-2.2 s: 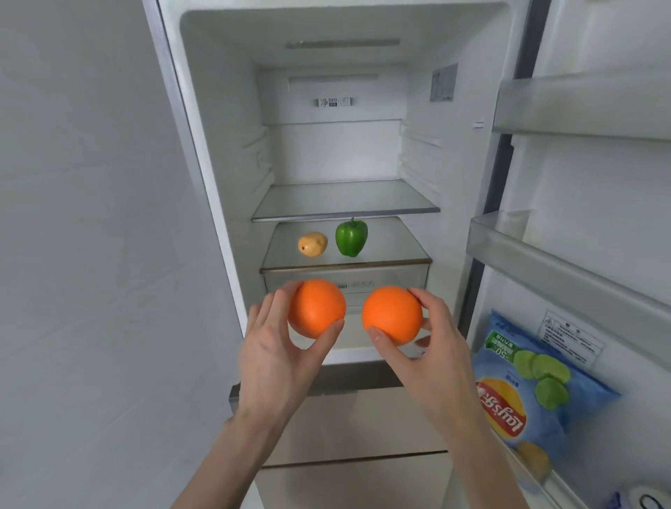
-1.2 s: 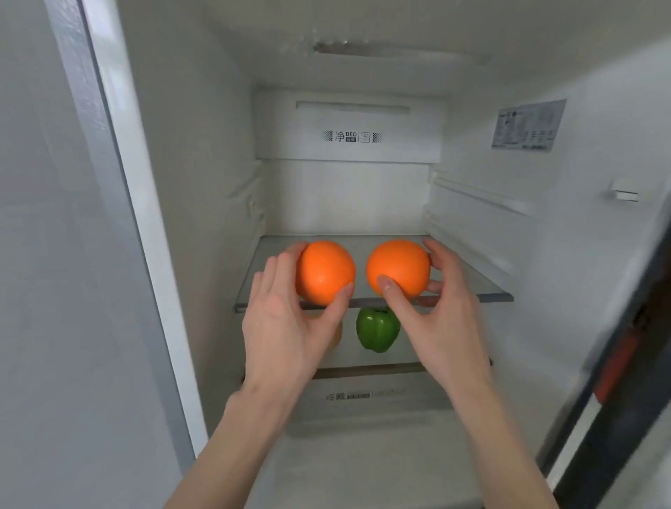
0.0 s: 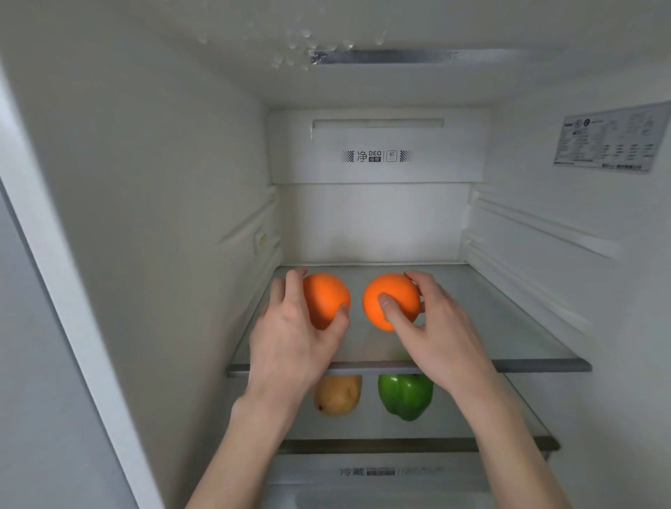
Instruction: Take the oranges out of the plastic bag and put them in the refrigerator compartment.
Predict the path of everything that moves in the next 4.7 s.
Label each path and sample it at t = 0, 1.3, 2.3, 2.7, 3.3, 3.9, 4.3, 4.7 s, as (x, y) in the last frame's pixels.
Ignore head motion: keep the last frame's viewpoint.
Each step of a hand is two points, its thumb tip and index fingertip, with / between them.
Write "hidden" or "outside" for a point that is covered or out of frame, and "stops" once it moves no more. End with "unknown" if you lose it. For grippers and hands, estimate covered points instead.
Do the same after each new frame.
left hand: (345, 303)/(305, 270) (363, 344)/(335, 289) unknown
right hand: (385, 298)/(406, 271) (424, 363)/(461, 301) unknown

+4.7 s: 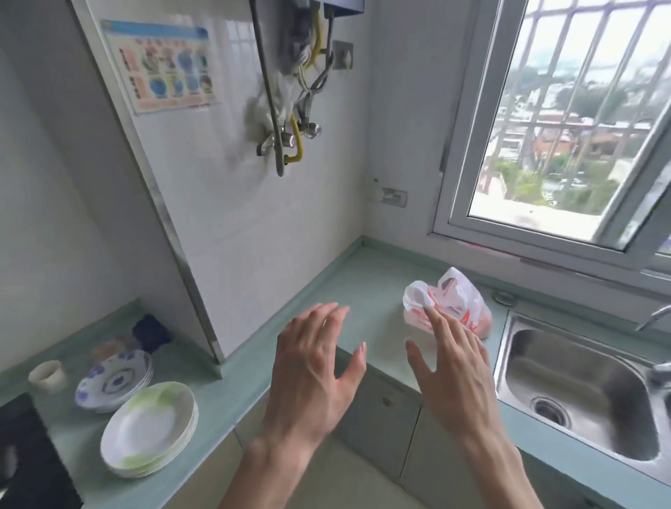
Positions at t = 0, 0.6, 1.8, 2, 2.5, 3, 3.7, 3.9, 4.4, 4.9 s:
white plastic bag with red print: (448, 305) (448, 305) (444, 300) (453, 297) (451, 284) (447, 271) (445, 274) (444, 278) (443, 279) (438, 282)
left hand: (360, 343)/(344, 312) (431, 289)/(427, 271) (415, 263)/(416, 269) (416, 255)/(415, 262) (417, 248)/(416, 256) (396, 237)/(396, 246) (405, 244)/(401, 231) (408, 247)/(415, 233) (403, 282)/(414, 252) (422, 264)/(423, 252)
right hand: (411, 343)/(428, 309) (452, 302)/(471, 284) (481, 294)/(482, 295) (498, 287)/(499, 288) (503, 255)/(472, 265) (510, 236)/(502, 234) (459, 260)/(448, 255) (456, 284)/(460, 277) (454, 287)/(472, 255) (446, 277)/(455, 262)

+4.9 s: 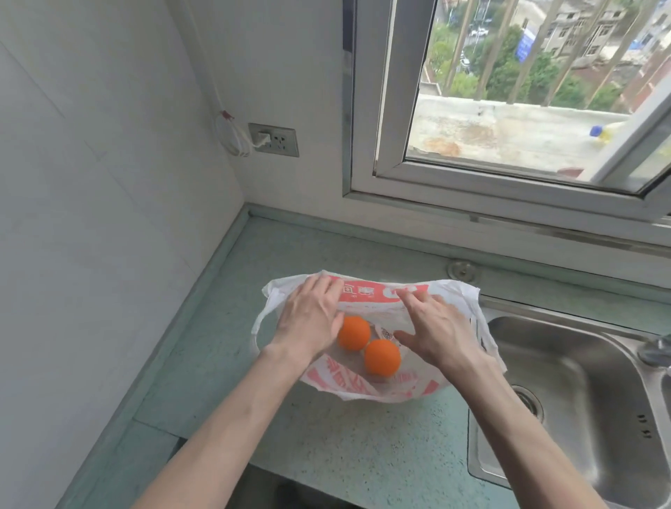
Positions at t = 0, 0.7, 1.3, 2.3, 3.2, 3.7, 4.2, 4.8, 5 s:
orange: (353, 333) (359, 330) (363, 335) (348, 346) outside hidden hidden hidden hidden
orange: (382, 358) (377, 349) (375, 354) (403, 360) outside hidden hidden hidden hidden
white plastic bag with red print: (375, 338) (361, 337) (361, 337) (361, 337) (361, 337) (361, 337) hidden hidden hidden
left hand: (342, 308)/(340, 277) (357, 334)/(357, 308) (353, 342)/(363, 317) (359, 366)/(355, 315) outside unknown
right hand: (388, 328)/(399, 285) (372, 359)/(377, 324) (359, 360)/(376, 318) (382, 379)/(410, 333) outside unknown

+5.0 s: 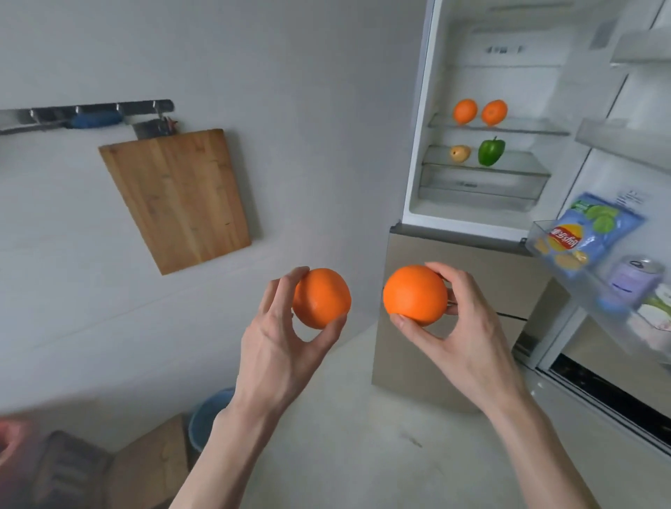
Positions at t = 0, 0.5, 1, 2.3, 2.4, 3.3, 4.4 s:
orange: (321, 298) (351, 219) (405, 196) (490, 114) (494, 107) (523, 102) (523, 111)
orange: (415, 295) (420, 223) (461, 201) (525, 122) (530, 117) (553, 110) (543, 117)
left hand: (343, 319)/(310, 272) (364, 240)/(348, 203) (416, 215)/(406, 182) (496, 125)/(489, 104) (499, 118)/(491, 99) (523, 112)/(523, 91) (523, 118)/(526, 97)
right hand: (397, 322)/(426, 269) (402, 240)/(428, 201) (444, 211)/(470, 183) (512, 124)/(537, 108) (516, 119)/(541, 103) (540, 110)/(567, 93) (534, 120)/(552, 101)

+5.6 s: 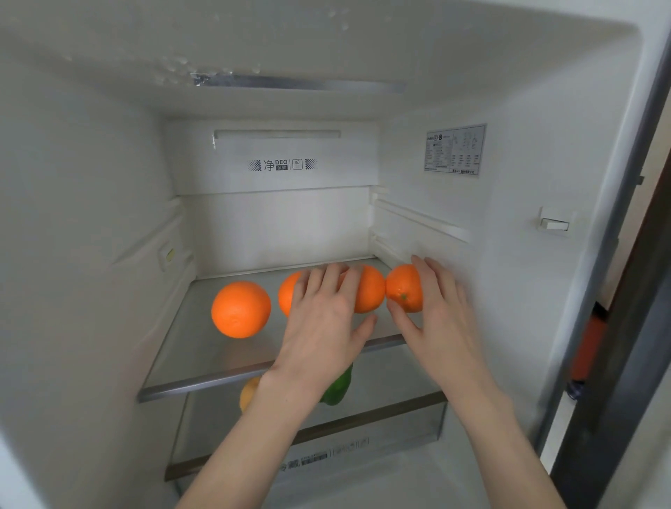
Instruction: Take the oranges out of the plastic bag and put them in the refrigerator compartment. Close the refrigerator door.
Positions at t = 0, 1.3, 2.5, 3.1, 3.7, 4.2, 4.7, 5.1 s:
orange: (406, 288) (421, 292) (421, 292) (421, 292) (421, 292) hidden hidden hidden
refrigerator door: (634, 399) (634, 399) (634, 399) (639, 367) (559, 376) (403, 470) (342, 381) (288, 335)

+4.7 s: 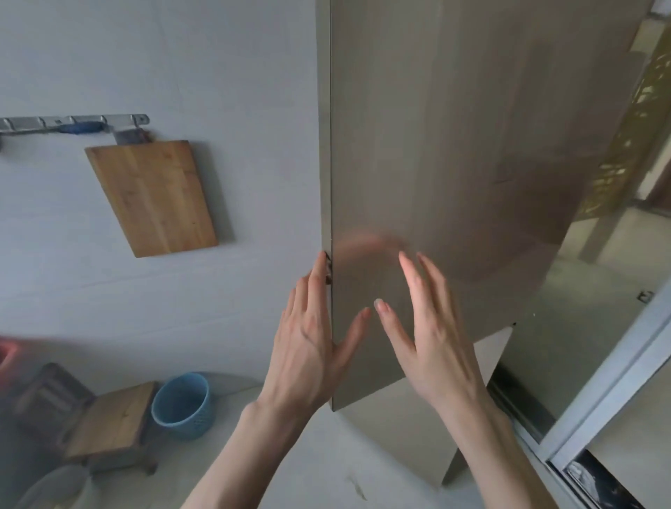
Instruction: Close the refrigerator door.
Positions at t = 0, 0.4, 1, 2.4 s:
refrigerator door: (461, 178) (422, 145) (412, 140) (441, 140)
left hand: (367, 307)/(321, 251) (335, 247)/(296, 202) (344, 213)/(312, 173) (385, 197)/(375, 168)
right hand: (383, 303)/(406, 252) (372, 243)/(388, 200) (378, 219)/(390, 186) (402, 198)/(416, 176)

